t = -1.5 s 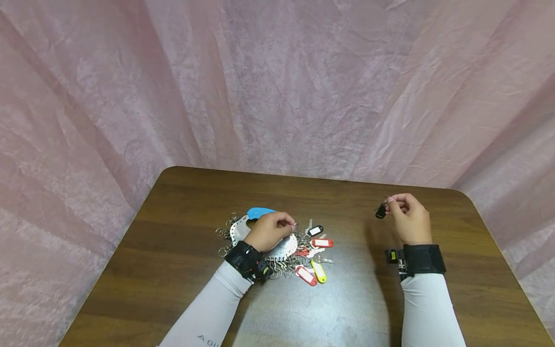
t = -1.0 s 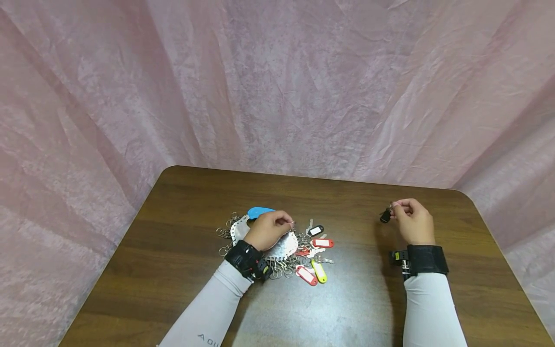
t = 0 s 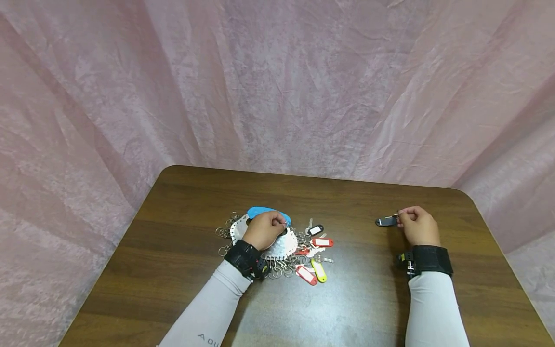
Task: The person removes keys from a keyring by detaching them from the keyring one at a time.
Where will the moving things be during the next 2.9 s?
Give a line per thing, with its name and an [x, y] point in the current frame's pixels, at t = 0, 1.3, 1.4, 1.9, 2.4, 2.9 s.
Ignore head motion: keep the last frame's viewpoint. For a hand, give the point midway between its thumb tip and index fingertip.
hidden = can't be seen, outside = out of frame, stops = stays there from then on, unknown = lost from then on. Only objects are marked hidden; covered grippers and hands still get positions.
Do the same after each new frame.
left hand: [283, 224] [281, 221] [281, 220] [287, 225] [294, 230] unknown
right hand: [398, 211] [395, 211] [389, 209] [353, 211] [330, 220] unknown

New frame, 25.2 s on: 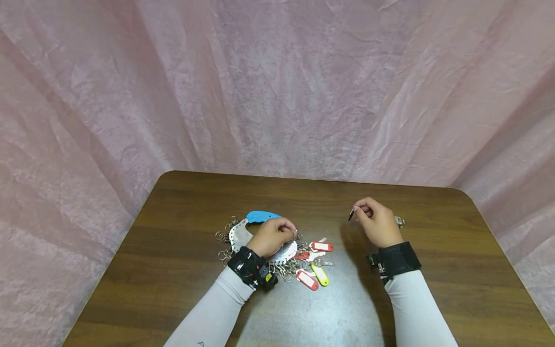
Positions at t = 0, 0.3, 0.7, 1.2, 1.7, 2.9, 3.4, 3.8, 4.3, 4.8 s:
key with black tag and white label: hidden [359, 214] [366, 214] [371, 217] stops

